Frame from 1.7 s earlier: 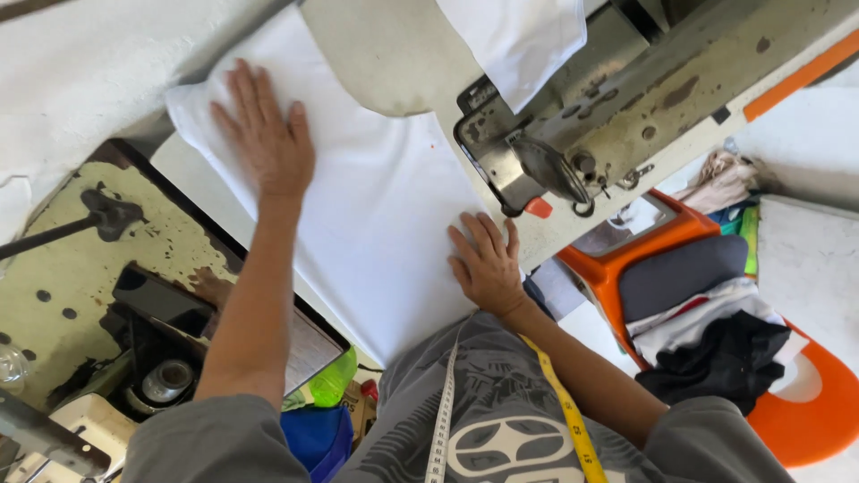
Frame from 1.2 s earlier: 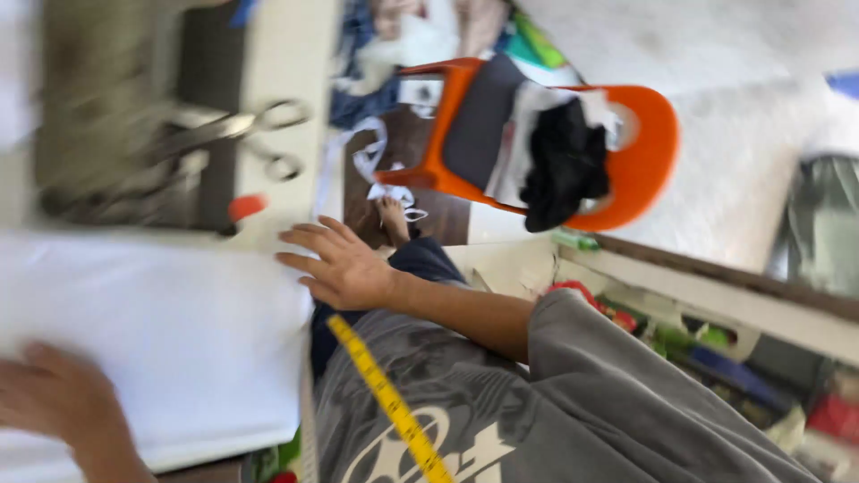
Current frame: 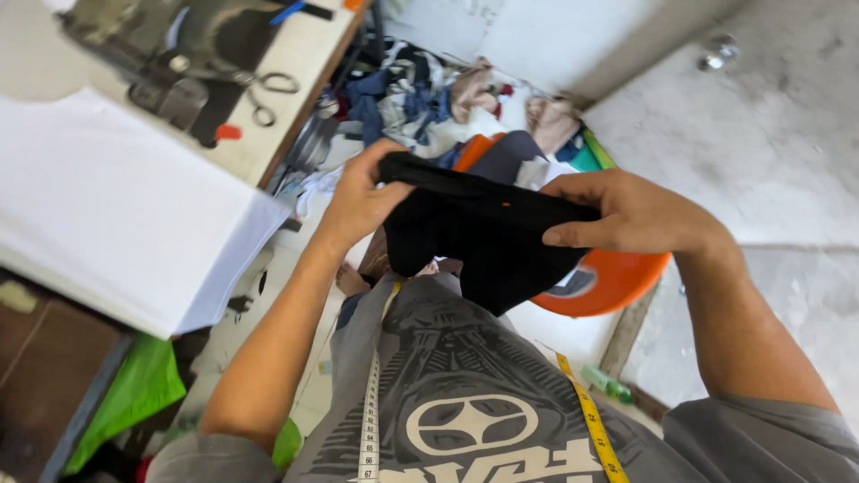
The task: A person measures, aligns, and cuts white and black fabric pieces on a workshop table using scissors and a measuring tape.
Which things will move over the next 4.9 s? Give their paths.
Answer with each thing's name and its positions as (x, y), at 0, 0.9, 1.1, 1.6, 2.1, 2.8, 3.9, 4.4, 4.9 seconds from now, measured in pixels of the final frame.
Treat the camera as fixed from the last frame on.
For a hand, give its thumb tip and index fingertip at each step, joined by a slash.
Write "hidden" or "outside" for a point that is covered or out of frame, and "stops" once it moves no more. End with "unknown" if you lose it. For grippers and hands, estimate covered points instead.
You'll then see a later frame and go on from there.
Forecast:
black garment: (483, 235) (3, 423) outside outside (75, 213) (92, 200) outside (39, 201) (116, 200)
left hand: (405, 191)/(414, 158) outside outside outside outside (221, 280)/(231, 281) outside (11, 301)/(21, 305) (174, 319)/(157, 319)
right hand: (547, 240)/(531, 223) (236, 327)/(205, 305) (169, 365)/(112, 332) (214, 358)/(232, 333) (191, 233)/(200, 234) (183, 226)/(186, 222) unknown

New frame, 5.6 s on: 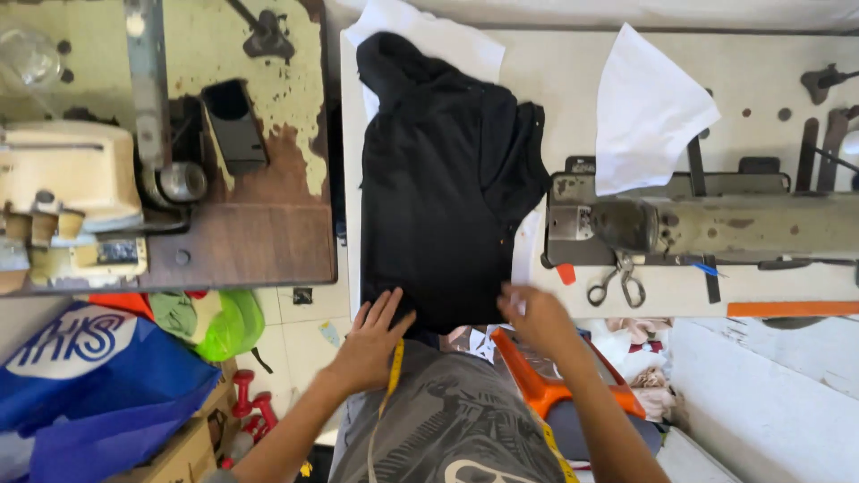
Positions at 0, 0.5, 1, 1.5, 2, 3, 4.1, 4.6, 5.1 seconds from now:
large white fabric panel: (450, 47) (450, 47) (450, 47) (450, 47) (450, 47) (450, 47) (542, 229) (537, 246) (538, 235)
black garment: (440, 195) (437, 199) (435, 165) (436, 153) (440, 150) (462, 216) (452, 218) (448, 233) (453, 191)
left hand: (394, 370)/(407, 313) (424, 92)/(413, 53) (381, 68)/(385, 60) (423, 10)/outside (471, 99)/(467, 51) (467, 181)/(454, 147) (387, 316)/(361, 323) (400, 373)/(388, 372) (425, 261)/(428, 251)
right hand: (504, 305)/(508, 292) (481, 101)/(488, 76) (484, 95)/(483, 90) (500, 33)/(502, 39) (460, 152)/(466, 128) (524, 274)/(539, 248) (517, 320)/(548, 311) (505, 377)/(517, 367) (485, 285)/(490, 268)

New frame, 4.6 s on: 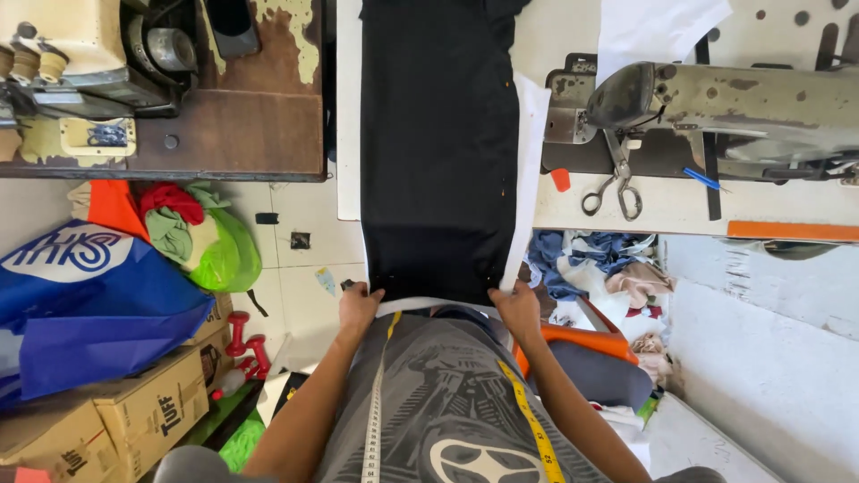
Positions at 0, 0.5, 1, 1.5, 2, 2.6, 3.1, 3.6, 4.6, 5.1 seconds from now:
large white fabric panel: (529, 161) (525, 123) stops
black garment: (438, 141) (436, 58) (439, 40) (437, 25) (442, 11) (445, 16) (440, 27) (439, 50) (436, 94) (436, 94)
left hand: (384, 289)/(372, 289) (406, 136)/(408, 126) outside outside outside outside outside unknown
right hand: (488, 289)/(502, 284) (466, 163)/(472, 145) (417, 128)/(430, 98) (418, 122)/(431, 96) (418, 120)/(431, 96) (416, 137)/(431, 110) (417, 136)/(431, 110) (414, 171)/(438, 145) (412, 160)/(437, 136) (416, 104)/(439, 75)

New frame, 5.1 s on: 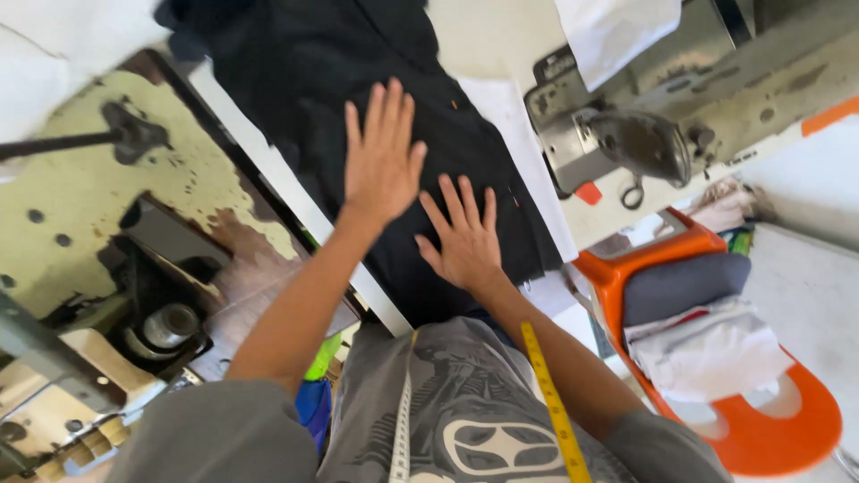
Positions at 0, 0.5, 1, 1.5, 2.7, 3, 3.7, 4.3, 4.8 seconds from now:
large white fabric panel: (517, 148) (517, 148) (517, 148) (517, 148) (483, 254) (484, 238) (526, 262) (518, 259) (535, 269)
black garment: (369, 134) (369, 134) (369, 134) (369, 134) (348, 155) (329, 157) (349, 163) stops
right hand: (418, 235)/(422, 191) (522, 286)/(537, 258) (595, 331)/(599, 307) (548, 323)/(562, 302) (471, 237)/(508, 207) (436, 212)/(448, 163) (506, 315)/(508, 315) (498, 316)/(495, 322) (528, 262)/(530, 264)

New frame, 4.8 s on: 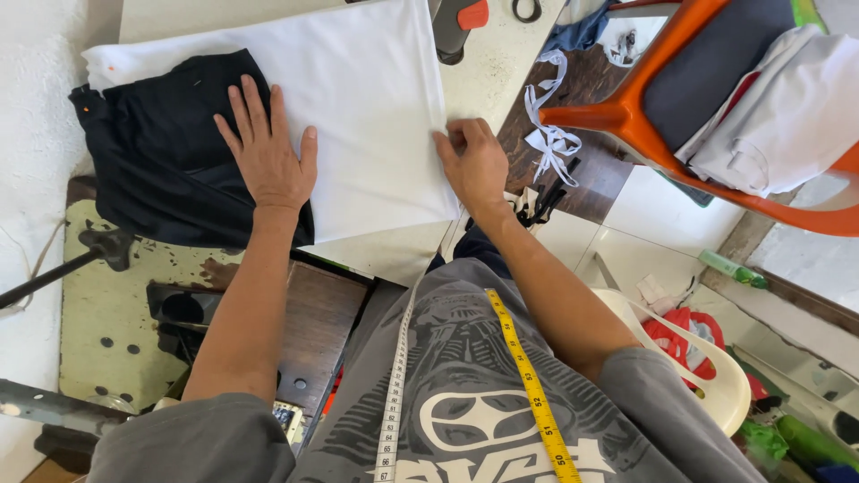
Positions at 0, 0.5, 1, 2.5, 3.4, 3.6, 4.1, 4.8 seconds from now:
right hand: (441, 136)/(450, 137) (439, 129)/(448, 131) (443, 131)/(447, 120) (447, 155)/(447, 156) (450, 218)/(466, 213) (450, 215)/(461, 214) (468, 208)/(471, 216) (492, 73)/(499, 65)

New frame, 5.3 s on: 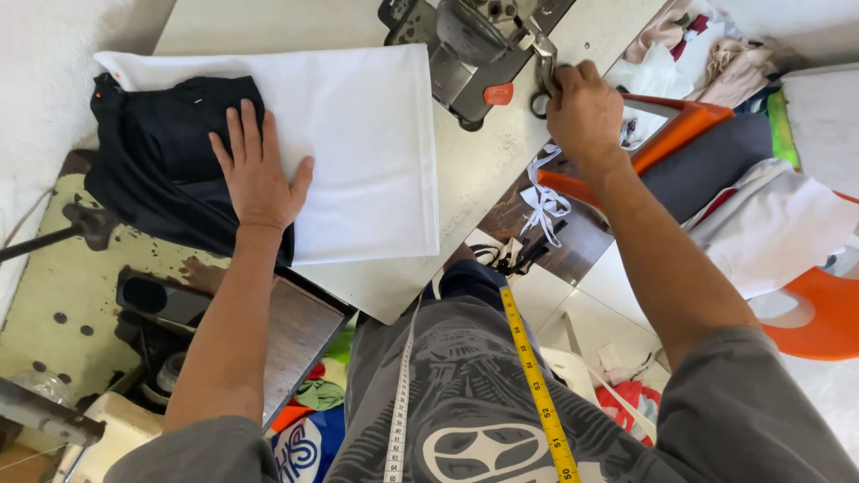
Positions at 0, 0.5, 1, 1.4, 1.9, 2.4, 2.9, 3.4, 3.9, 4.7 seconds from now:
large white fabric panel: (346, 148) (346, 148) (346, 148) (346, 148) (346, 148) (346, 148) (346, 148) (348, 156) (347, 169) (357, 189)
metal scissors: (546, 56) (467, 270) (411, 283) (414, 279) (412, 256) (409, 235) (406, 210) (411, 218) (410, 220) (421, 230)
left hand: (309, 153)/(267, 108) (296, 142)/(253, 97) (298, 141)/(253, 98) (297, 141)/(252, 99) (297, 142)/(253, 99) (294, 141)/(249, 97) (292, 141)/(247, 96) (306, 171)/(273, 124) (307, 175)/(275, 127) (319, 196)/(293, 147)
right hand: (559, 92)/(559, 75) (460, 302)/(466, 322) (387, 314)/(407, 325) (391, 308)/(416, 325) (385, 290)/(409, 303) (381, 266)/(407, 282) (375, 245)/(399, 265) (381, 253)/(404, 278) (379, 246)/(401, 268) (388, 249)/(407, 277)

